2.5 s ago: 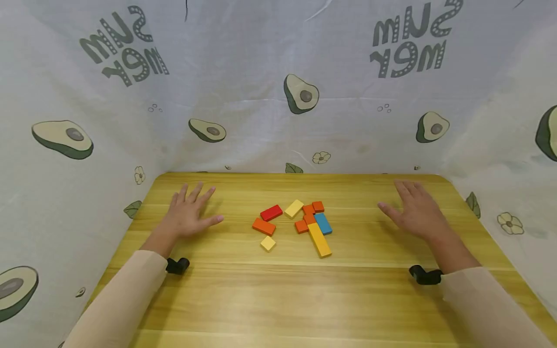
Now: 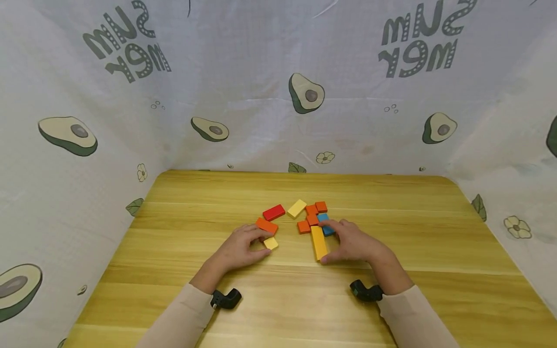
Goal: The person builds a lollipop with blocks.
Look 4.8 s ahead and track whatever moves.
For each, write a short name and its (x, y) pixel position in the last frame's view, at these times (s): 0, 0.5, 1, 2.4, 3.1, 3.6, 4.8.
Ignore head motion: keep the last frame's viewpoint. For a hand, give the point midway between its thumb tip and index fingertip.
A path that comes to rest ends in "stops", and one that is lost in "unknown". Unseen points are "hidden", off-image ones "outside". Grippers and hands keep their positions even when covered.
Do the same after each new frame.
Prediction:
long yellow block: (319, 244) (319, 243) (315, 248) (291, 270) stops
small pale yellow square block: (271, 244) (271, 243) (274, 244) (274, 242) (288, 242) stops
left hand: (281, 246) (279, 248) (279, 249) (280, 247) (294, 243) (296, 245) (302, 255)
right hand: (329, 244) (329, 245) (325, 251) (304, 274) (306, 277) (304, 280) (321, 252)

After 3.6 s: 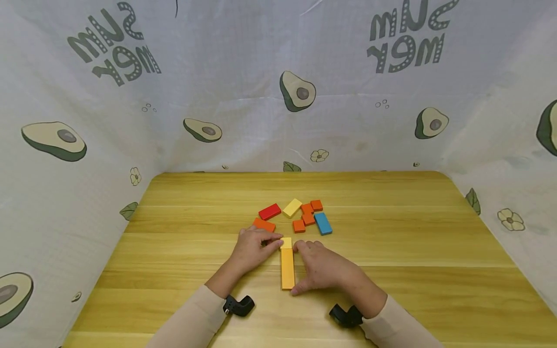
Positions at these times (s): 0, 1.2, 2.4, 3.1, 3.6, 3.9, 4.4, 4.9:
blue rectangular block: (323, 223) (323, 223) (323, 220) (316, 216) (292, 232) stops
left hand: (293, 241) (300, 252) (300, 254) stops
right hand: (302, 275) (318, 247) (341, 232) (334, 224) (310, 237) (303, 234) (307, 236) (307, 238)

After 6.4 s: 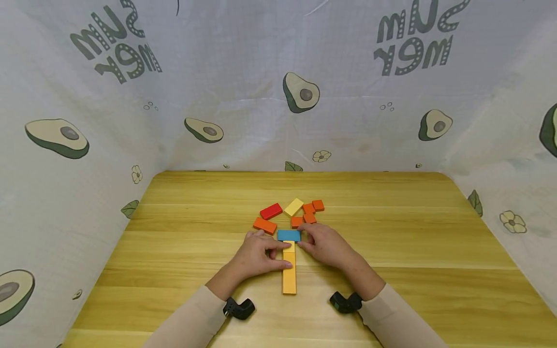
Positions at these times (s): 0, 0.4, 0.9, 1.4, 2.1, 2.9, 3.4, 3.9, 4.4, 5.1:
small orange square block: (297, 222) (297, 222) (297, 222) (294, 223) (287, 220) (281, 227) stops
right hand: (308, 241) (307, 241) (313, 231) (307, 231) (299, 225) (295, 228) (295, 228) (309, 215) (327, 220) (326, 225)

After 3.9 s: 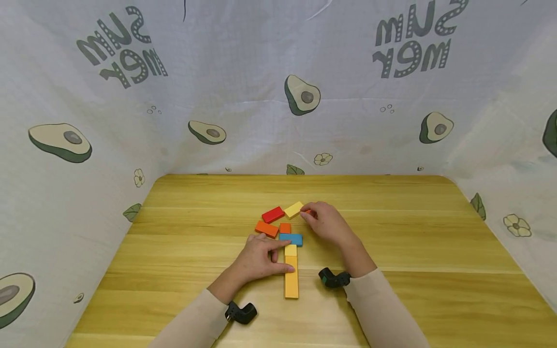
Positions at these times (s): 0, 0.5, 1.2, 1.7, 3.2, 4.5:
small orange square block: hidden (312, 221) (313, 223) (312, 223) (298, 228) (296, 228)
right hand: (311, 216) (329, 221) (328, 226) (327, 227) (312, 229) (310, 230)

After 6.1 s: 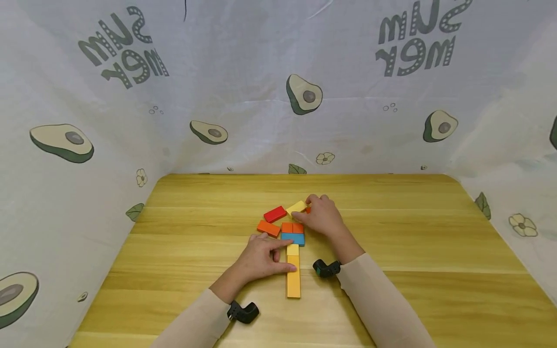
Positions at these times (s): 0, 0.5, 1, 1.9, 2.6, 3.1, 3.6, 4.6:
pale yellow rectangular block: (297, 208) (299, 207) (301, 206) (317, 229) (309, 224) stops
left hand: (306, 257) (306, 257) (306, 257) (306, 257) (306, 257) (306, 257) (304, 253) (283, 231)
right hand: (310, 211) (311, 211) (314, 211) (329, 231) (322, 227) stops

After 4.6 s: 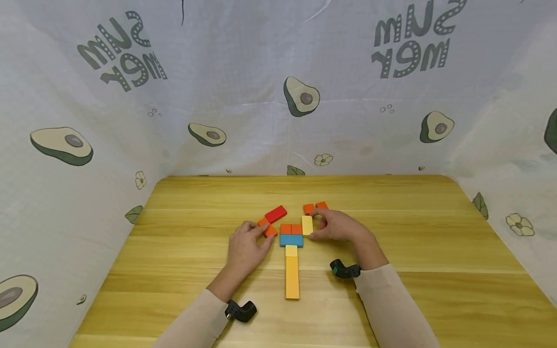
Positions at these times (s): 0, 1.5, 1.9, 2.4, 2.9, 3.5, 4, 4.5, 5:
small orange square block: (309, 209) (309, 209) (309, 209) (309, 209) (309, 209) (309, 209) (308, 209) (299, 210) (286, 220)
red rectangular block: (276, 214) (288, 208) stops
right hand: (320, 229) (320, 228) (320, 228) (320, 228) (320, 228) (325, 216) (323, 210) (312, 214) (299, 224)

